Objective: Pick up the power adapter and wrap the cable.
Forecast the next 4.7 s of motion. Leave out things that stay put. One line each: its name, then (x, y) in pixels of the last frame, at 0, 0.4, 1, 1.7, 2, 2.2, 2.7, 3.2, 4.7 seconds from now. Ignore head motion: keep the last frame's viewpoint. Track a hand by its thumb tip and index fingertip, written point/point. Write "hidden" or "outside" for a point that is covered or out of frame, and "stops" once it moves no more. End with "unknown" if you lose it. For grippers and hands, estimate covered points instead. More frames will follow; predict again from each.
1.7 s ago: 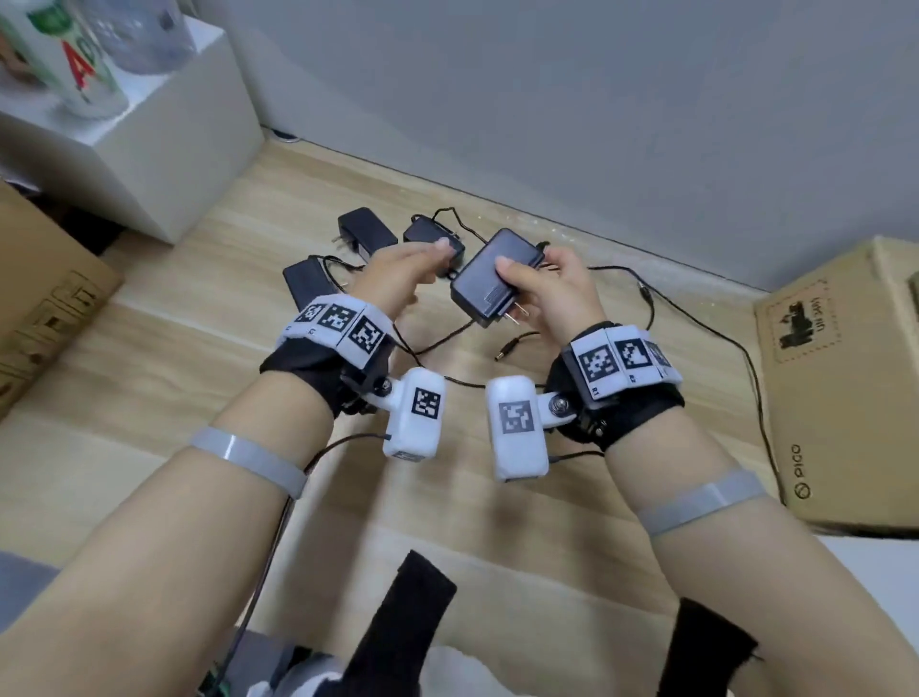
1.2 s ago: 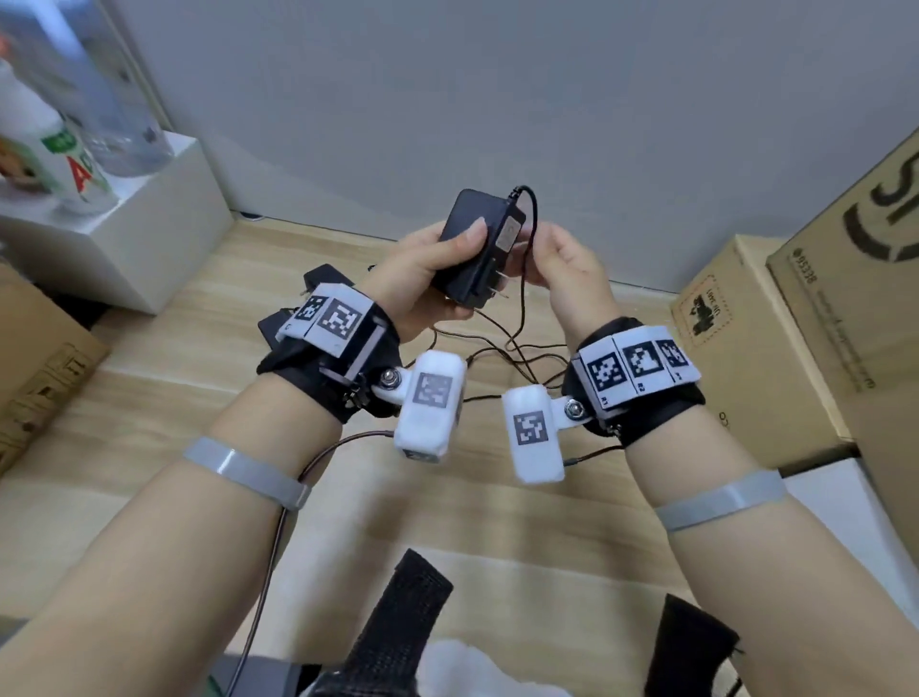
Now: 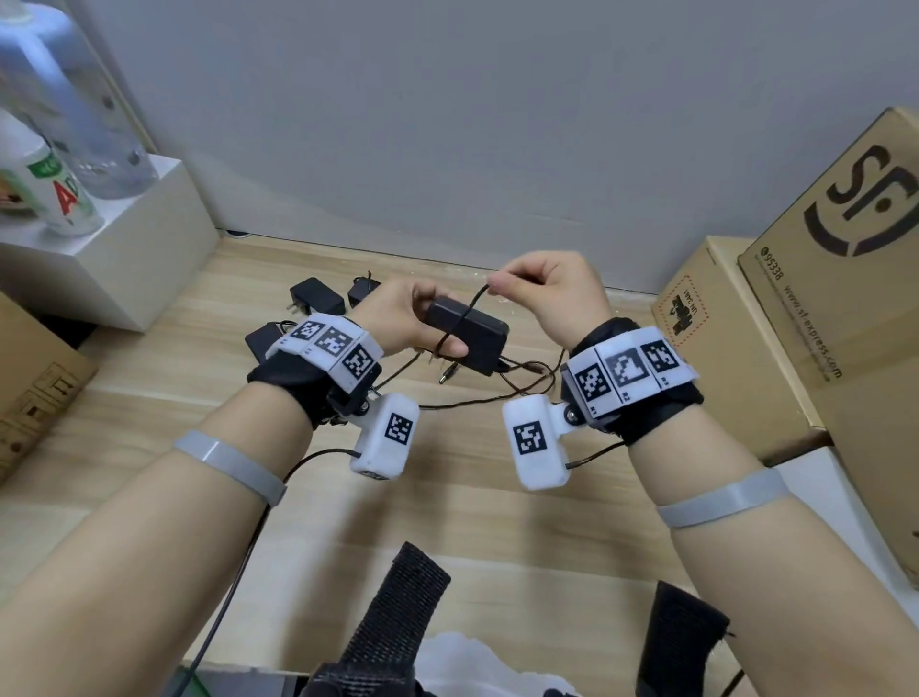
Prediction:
black power adapter with cable: (468, 333) (483, 266) (457, 303) (497, 278) (481, 283) (471, 292) (484, 342) (488, 280) (472, 282)
left hand: (465, 354)/(467, 315) (491, 277)/(472, 258) (463, 329)/(449, 291) (500, 298)/(488, 269) (485, 296)/(464, 271) (481, 309)/(455, 277) (489, 366)/(486, 323) (495, 294)/(474, 266) (476, 297)/(450, 266)
right hand: (484, 272)/(485, 285) (495, 304)/(483, 326) (456, 328)/(458, 347) (483, 319)/(477, 340) (473, 331)/(457, 343) (459, 341)/(454, 357) (502, 295)/(503, 299) (476, 322)/(465, 335) (468, 334)/(455, 351)

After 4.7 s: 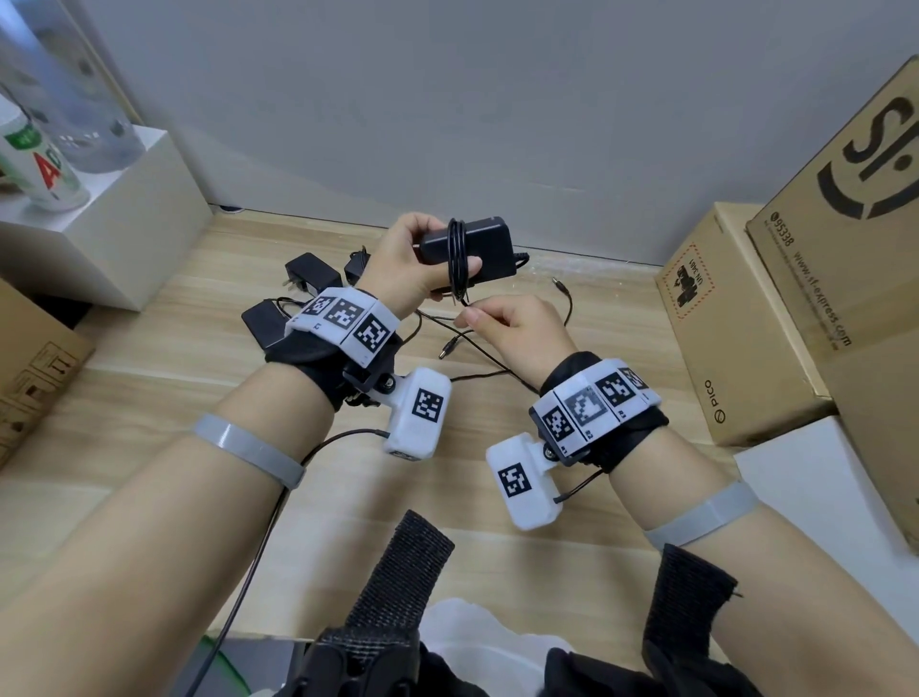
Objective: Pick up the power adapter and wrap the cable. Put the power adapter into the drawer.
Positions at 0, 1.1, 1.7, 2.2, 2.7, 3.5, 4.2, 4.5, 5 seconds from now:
black power adapter with cable: (468, 251) (457, 259) (463, 261) (458, 281) (483, 321) (502, 320) (431, 393) (373, 437) outside
left hand: (473, 266)/(445, 234) (468, 262)/(437, 243) (478, 275)/(448, 243) (460, 300)/(462, 266) (499, 336)/(473, 307) (488, 312)/(506, 296) (438, 342)/(416, 324) (352, 409)/(356, 416) outside
right hand: (465, 306)/(452, 323) (511, 233)/(523, 231) (488, 260)/(486, 266) (449, 278)/(468, 261) (469, 246)/(474, 259) (538, 236)/(531, 257) (427, 346)/(443, 376) (375, 411)/(390, 426) outside

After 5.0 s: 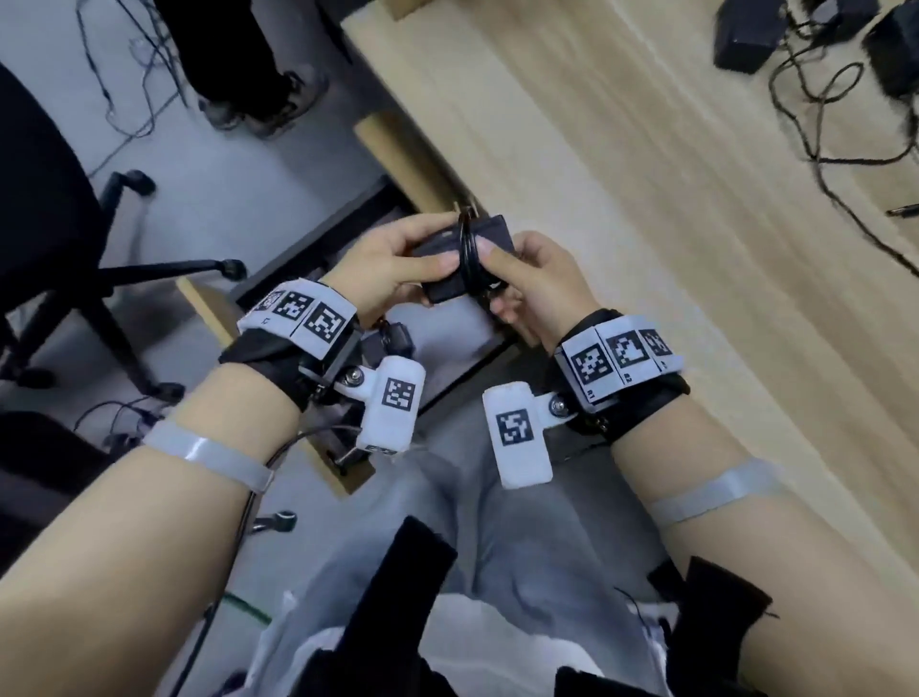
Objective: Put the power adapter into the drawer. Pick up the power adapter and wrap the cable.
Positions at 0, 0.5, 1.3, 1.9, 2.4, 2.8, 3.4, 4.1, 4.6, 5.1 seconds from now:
black power adapter with cable: (465, 259) (405, 356) (409, 379) hidden hidden hidden hidden hidden hidden hidden
black power adapter with cable: (748, 32) (748, 32) (748, 32) (748, 32) (748, 32) (763, 22) outside outside outside outside
left hand: (460, 262)/(471, 222) (377, 367)/(383, 346) (369, 373)/(377, 363) (560, 93)/(579, 91) (861, 33)/outside (761, 63)/outside outside outside outside outside
right hand: (469, 243)/(491, 259) (401, 359)/(418, 355) (415, 368)/(436, 360) (604, 83)/(596, 92) (885, 81)/(884, 64) (801, 78)/(803, 56) outside outside outside outside

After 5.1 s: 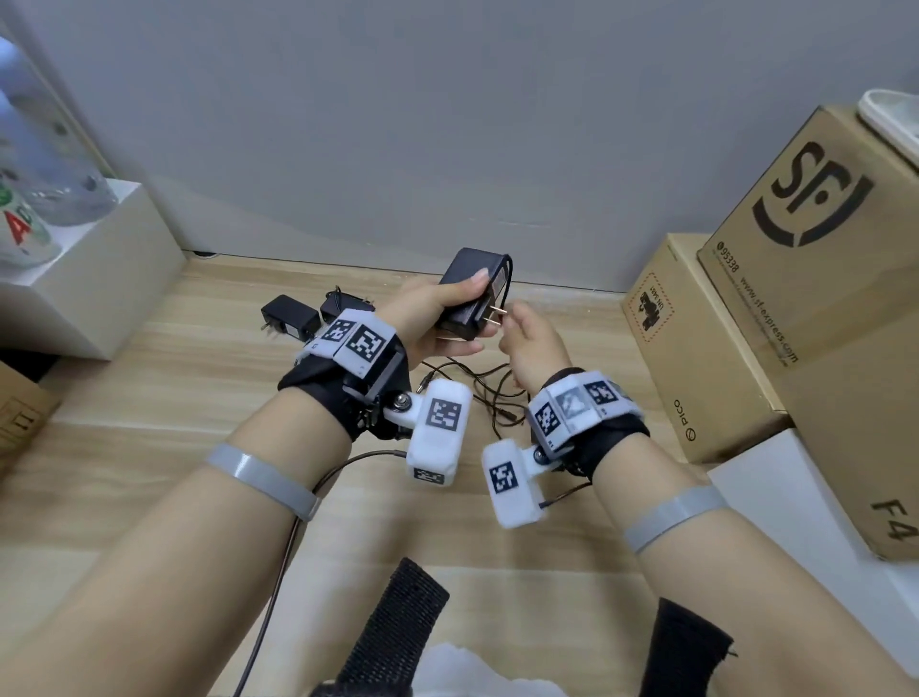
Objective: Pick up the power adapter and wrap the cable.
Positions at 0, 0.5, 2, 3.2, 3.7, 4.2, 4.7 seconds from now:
black power adapter with cable: (472, 292) (468, 298) (468, 274) (464, 337) (496, 271) (472, 262) (449, 335)
left hand: (491, 276)/(492, 295) (484, 298)/(462, 285) (476, 278)/(459, 270) (465, 360)/(469, 324) (509, 281)/(506, 260) (482, 265)/(458, 252) (454, 356)/(440, 318)
right hand: (505, 316)/(489, 327) (482, 341)/(464, 358) (477, 319)/(460, 335) (484, 300)/(476, 291) (521, 273)/(513, 281) (468, 322)/(462, 342) (508, 249)/(498, 277)

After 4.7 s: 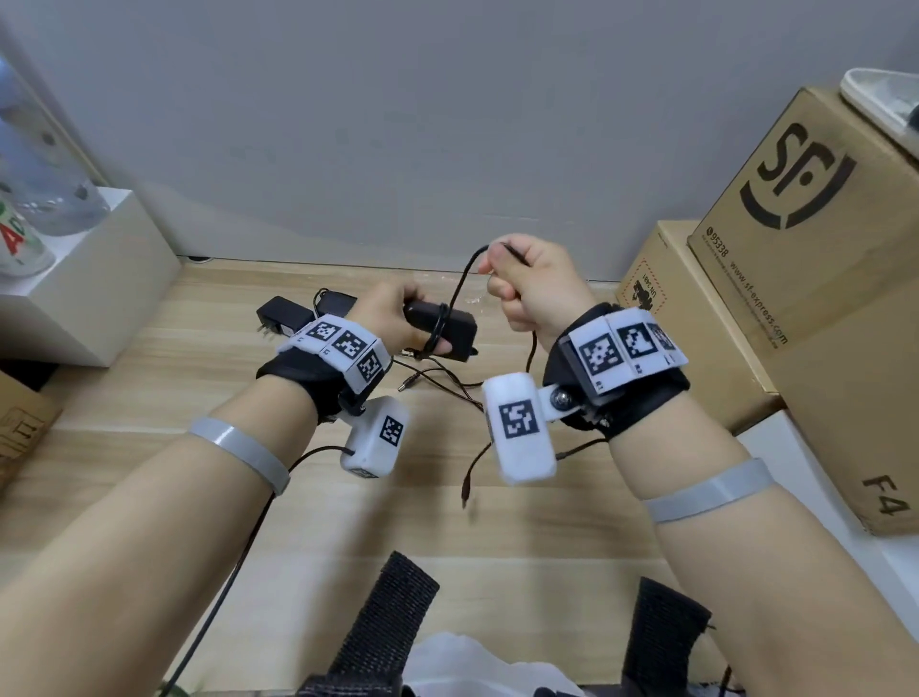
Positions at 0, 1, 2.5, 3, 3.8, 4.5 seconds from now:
black power adapter with cable: (439, 329) (443, 277) (447, 261) (437, 267) (450, 290) (456, 295)
left hand: (446, 349)/(431, 312) (457, 290)/(433, 266) (462, 266)/(433, 247) (452, 270)/(445, 232) (451, 306)/(460, 260) (468, 308)/(467, 265)
right hand: (494, 242)/(484, 269) (444, 325)/(439, 343) (464, 317)/(462, 312) (473, 270)/(460, 270) (474, 259)/(459, 249) (448, 284)/(470, 271)

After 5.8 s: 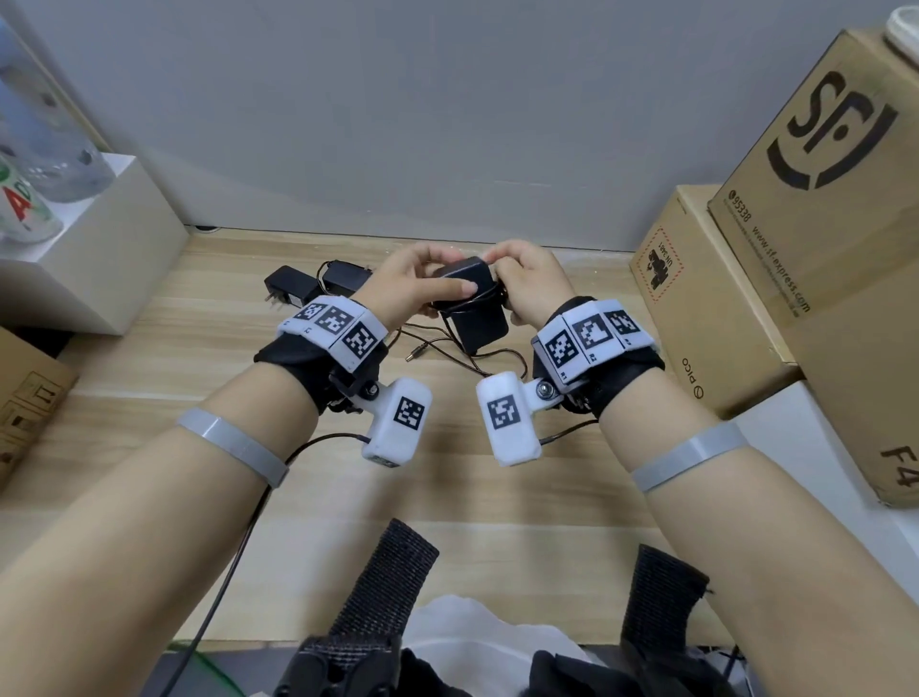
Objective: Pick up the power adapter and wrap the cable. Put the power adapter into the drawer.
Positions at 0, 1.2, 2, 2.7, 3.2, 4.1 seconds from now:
black power adapter with cable: (471, 303) (311, 481) outside outside hidden hidden
left hand: (476, 290)/(463, 261) (303, 504)/(298, 469) outside outside (87, 654)/(106, 634) (361, 278)/(346, 263)
right hand: (501, 259)/(480, 259) (320, 441)/(326, 468) (153, 683)/outside outside/(196, 682) (139, 634)/(139, 648) (372, 291)/(372, 274)

